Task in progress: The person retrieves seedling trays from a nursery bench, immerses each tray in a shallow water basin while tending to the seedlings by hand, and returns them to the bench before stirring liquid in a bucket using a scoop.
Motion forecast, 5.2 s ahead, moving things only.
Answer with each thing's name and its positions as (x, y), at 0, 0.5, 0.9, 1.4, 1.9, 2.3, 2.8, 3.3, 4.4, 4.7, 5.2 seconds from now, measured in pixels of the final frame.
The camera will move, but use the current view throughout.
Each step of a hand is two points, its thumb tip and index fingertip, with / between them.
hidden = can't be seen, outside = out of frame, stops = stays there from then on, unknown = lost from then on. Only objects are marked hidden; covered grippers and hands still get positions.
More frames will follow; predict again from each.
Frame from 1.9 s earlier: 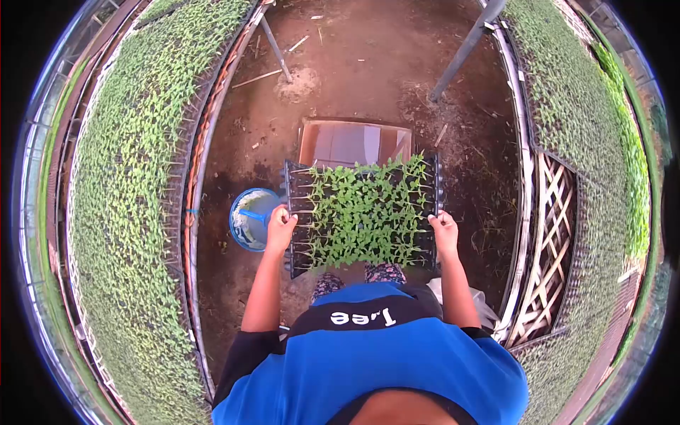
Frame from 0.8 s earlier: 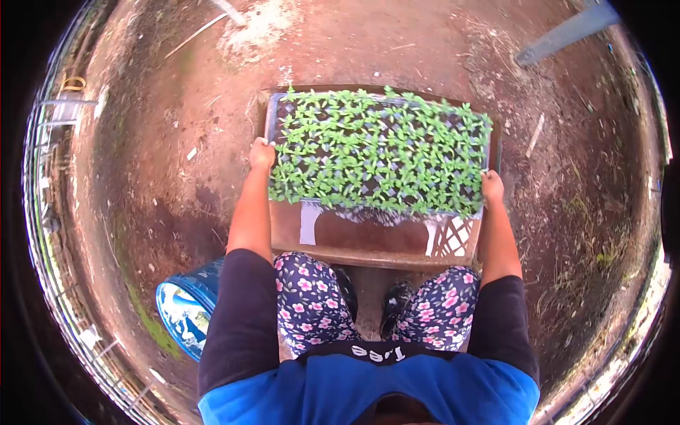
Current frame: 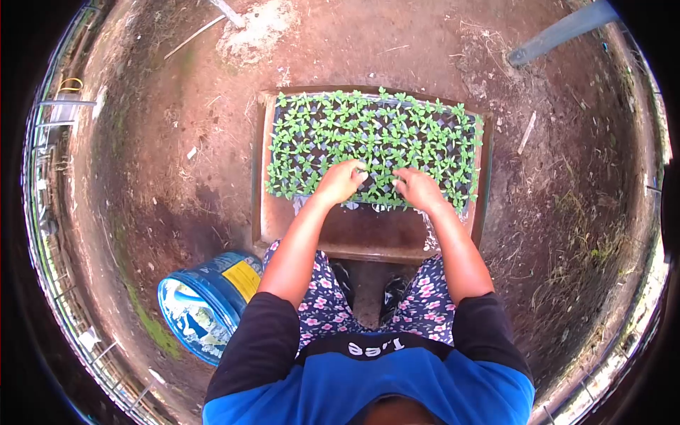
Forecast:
black plastic tray of green seedlings: (374, 149) (383, 149) (391, 149) (380, 149) (363, 147) (367, 153) (371, 154) (371, 152) (373, 149) (352, 158) (374, 144)
left hand: (367, 177)/(362, 168) (365, 180)/(362, 169) (367, 181)/(365, 170) (370, 181)/(367, 168) (365, 178)/(364, 167) (369, 181)/(369, 169) (371, 182)/(371, 171) (370, 181)/(370, 170) (373, 180)/(374, 170) (360, 163)/(355, 153) (249, 140)/(252, 147)
right hand: (398, 183)/(397, 173) (403, 182)/(404, 172) (404, 181)/(405, 173) (403, 177)/(406, 167) (401, 170)/(402, 158) (396, 172)/(397, 161) (399, 172)/(400, 160) (398, 172)/(399, 162) (401, 171)/(402, 159) (472, 146)/(474, 137) (481, 165)/(479, 159)

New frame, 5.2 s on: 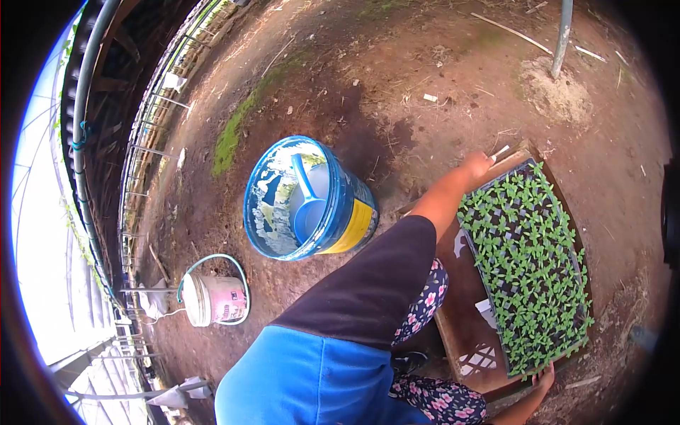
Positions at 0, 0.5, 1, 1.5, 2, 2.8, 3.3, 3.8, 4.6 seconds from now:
black plastic tray of green seedlings: (526, 266) (526, 266) (540, 281) hidden hidden (131, 387) (143, 394) (126, 371) (131, 357)
left hand: (495, 160)/(486, 164) (501, 162)/(493, 181) (519, 202)/(514, 189) unknown
right hand: (547, 366)/(550, 361) (544, 366)/(549, 359) (562, 359)/(559, 363) unknown

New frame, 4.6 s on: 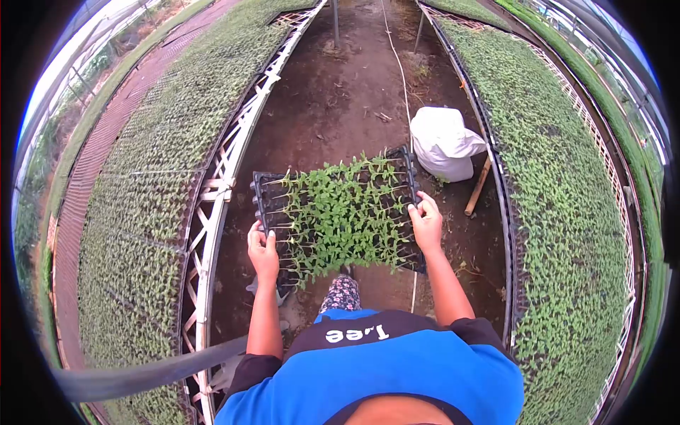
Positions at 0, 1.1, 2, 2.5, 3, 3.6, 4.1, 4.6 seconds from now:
black plastic tray of green seedlings: (340, 216) (343, 37) (440, 1) (449, 22) (452, 26) (455, 27) (455, 27) hidden
left hand: (270, 234)/(263, 232) (318, 30)/(313, 29) outside (425, 9)/(423, 8) (428, 12)/(428, 11) (426, 12)/(425, 14) (410, 29)/(409, 30) (418, 55)/(417, 56)
right hand: (412, 207)/(422, 216) (374, 18)/(378, 20) outside (480, 18)/(482, 19) (487, 26)/(489, 26) (456, 8)/(459, 8) (346, 51)/(343, 53) (370, 53)/(369, 58)

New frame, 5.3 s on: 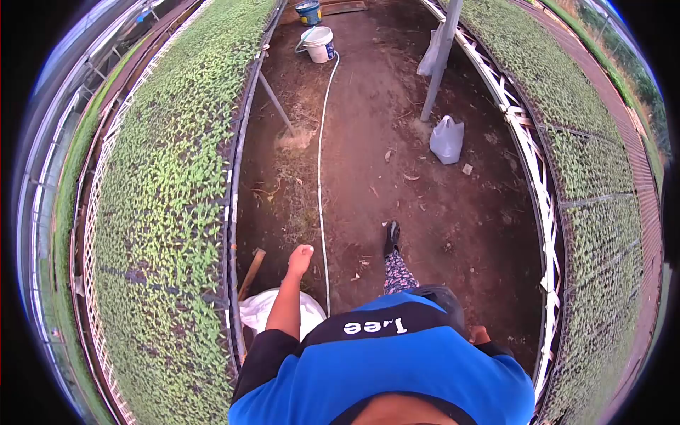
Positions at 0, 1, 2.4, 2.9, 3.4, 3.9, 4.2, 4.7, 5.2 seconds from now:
left hand: (311, 250)/(310, 250) (315, 57)/(314, 60) outside (322, 7)/(322, 10) outside (306, 5)/(300, 5) stops
right hand: (467, 337)/(468, 333) (395, 29)/(396, 33) outside outside outside (308, 10)/(306, 11) (314, 9)/(311, 11) (311, 16)/(311, 17) (315, 12)/(314, 14)

